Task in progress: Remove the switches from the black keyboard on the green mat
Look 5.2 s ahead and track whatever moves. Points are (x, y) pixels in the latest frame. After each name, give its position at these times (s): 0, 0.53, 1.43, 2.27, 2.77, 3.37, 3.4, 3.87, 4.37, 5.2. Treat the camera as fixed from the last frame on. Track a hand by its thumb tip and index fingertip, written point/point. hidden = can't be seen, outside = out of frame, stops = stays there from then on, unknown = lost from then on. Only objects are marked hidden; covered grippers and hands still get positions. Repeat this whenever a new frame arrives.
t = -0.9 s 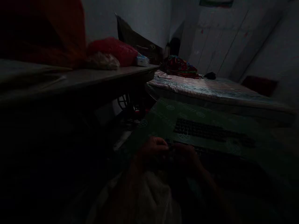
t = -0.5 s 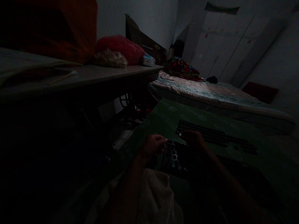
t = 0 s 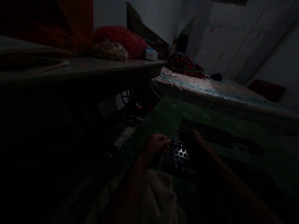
left hand: (171, 141)/(170, 144) (171, 141)/(171, 144) (172, 142)/(171, 146) (174, 167)/(178, 167) (176, 168)/(180, 167) (176, 168)/(177, 168) (176, 167)/(177, 168) (178, 165)/(179, 163) (179, 161)/(178, 161) (178, 167)/(180, 164)
right hand: (182, 137)/(181, 137) (182, 138)/(180, 136) (201, 135)/(195, 140) (192, 155)/(190, 160) (184, 157)/(185, 161) (187, 154)/(186, 162) (188, 153)/(187, 161) (228, 164)/(224, 167) (245, 163)/(238, 171) (186, 163)/(185, 160)

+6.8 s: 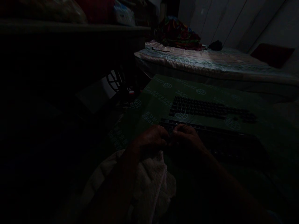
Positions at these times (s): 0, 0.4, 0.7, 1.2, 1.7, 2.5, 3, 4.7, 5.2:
black keycap: hidden hidden hidden (175, 129) (176, 122) (176, 114) (176, 114) hidden hidden
left hand: (166, 145)/(169, 146) (165, 144)/(167, 146) (167, 140)/(169, 139) (168, 132)/(168, 128) (165, 129)/(166, 121) (164, 124)/(163, 122) (166, 126)/(164, 125) unknown
right hand: (173, 133)/(176, 132) (175, 131)/(177, 131) (181, 127)/(182, 128) (177, 129)/(177, 131) (168, 132)/(163, 130) (180, 117)/(178, 117) (179, 116)/(176, 116) (199, 125)/(191, 137) (185, 124)/(186, 134)

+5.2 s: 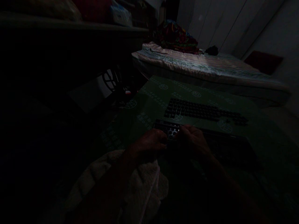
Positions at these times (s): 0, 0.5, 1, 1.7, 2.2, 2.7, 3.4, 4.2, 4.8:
right hand: (179, 126)/(179, 136) (174, 138)/(179, 135) (173, 140)/(177, 139) (168, 145)/(170, 141) (171, 138)/(176, 138) (173, 135)/(178, 136) (171, 136)/(177, 136) (173, 134)/(177, 135) (177, 129)/(180, 132)

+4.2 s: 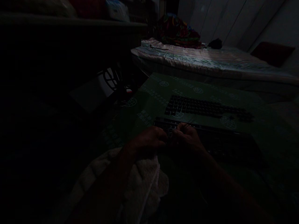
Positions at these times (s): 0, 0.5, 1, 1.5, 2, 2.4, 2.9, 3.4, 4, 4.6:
wire keycap puller: (188, 126) (189, 125) (198, 122) (190, 120) (189, 119) (190, 120) (191, 119) (191, 119) (183, 119) hidden
black keycap: hidden hidden hidden (176, 125) (171, 129) (172, 129) (173, 129) (172, 129) (176, 131) (177, 111)
left hand: (164, 145)/(166, 146) (164, 144)/(166, 145) (166, 144)/(170, 145) (164, 130)/(167, 128) (168, 132)/(170, 128) (168, 132)/(169, 127) (171, 133)/(170, 128) (170, 134)/(168, 128) (171, 135)/(171, 131) (166, 130)/(167, 130)
right hand: (172, 131)/(177, 132) (177, 127)/(180, 129) (189, 120)/(186, 127) (178, 124)/(178, 133) (170, 132)/(173, 131) (173, 132)/(175, 130) (174, 132)/(177, 131) (174, 131)/(174, 129) (175, 135)/(171, 131) (179, 114)/(177, 112)

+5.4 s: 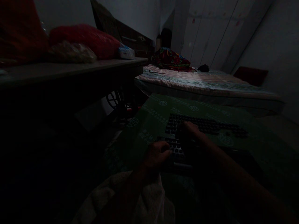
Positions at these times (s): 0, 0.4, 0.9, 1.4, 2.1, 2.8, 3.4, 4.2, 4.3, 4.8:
left hand: (170, 152)/(171, 151) (171, 152)/(172, 152) (170, 152)/(172, 152) (174, 156)/(175, 154) (180, 166)/(181, 167) (180, 165)/(181, 165) (179, 165)/(179, 165) (184, 168)/(182, 165) (185, 168)/(182, 165) (182, 168)/(180, 165)
right hand: (182, 132)/(181, 132) (183, 132)/(180, 131) (182, 126)/(183, 127) (197, 152)/(195, 150) (194, 161)/(192, 160) (188, 164)/(189, 163) (187, 164)/(188, 161) (192, 159)/(193, 157) (193, 158)/(193, 156) (190, 154)/(191, 156)

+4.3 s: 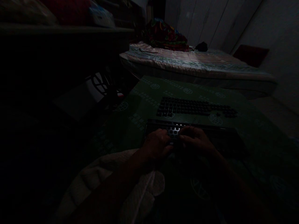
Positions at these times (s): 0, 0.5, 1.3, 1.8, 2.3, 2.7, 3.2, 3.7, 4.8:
wire keycap puller: hidden hidden (183, 123) (185, 122) (185, 121) (183, 120) (185, 119) (185, 117) (194, 113)
left hand: (172, 147)/(170, 145) (170, 147)/(169, 145) (168, 146)/(175, 143) (169, 147)/(169, 145) (169, 147)/(170, 145) (167, 147)/(170, 144) (168, 147)/(169, 145) (168, 147)/(169, 145) (170, 140)/(174, 136)
right hand: (179, 137)/(180, 136) (176, 134)/(178, 136) (172, 129)/(175, 135) (177, 124)/(176, 131) (177, 123)/(175, 131) (174, 123)/(174, 131) (176, 121)/(175, 130) (177, 121)/(175, 130) (186, 112)/(181, 122)

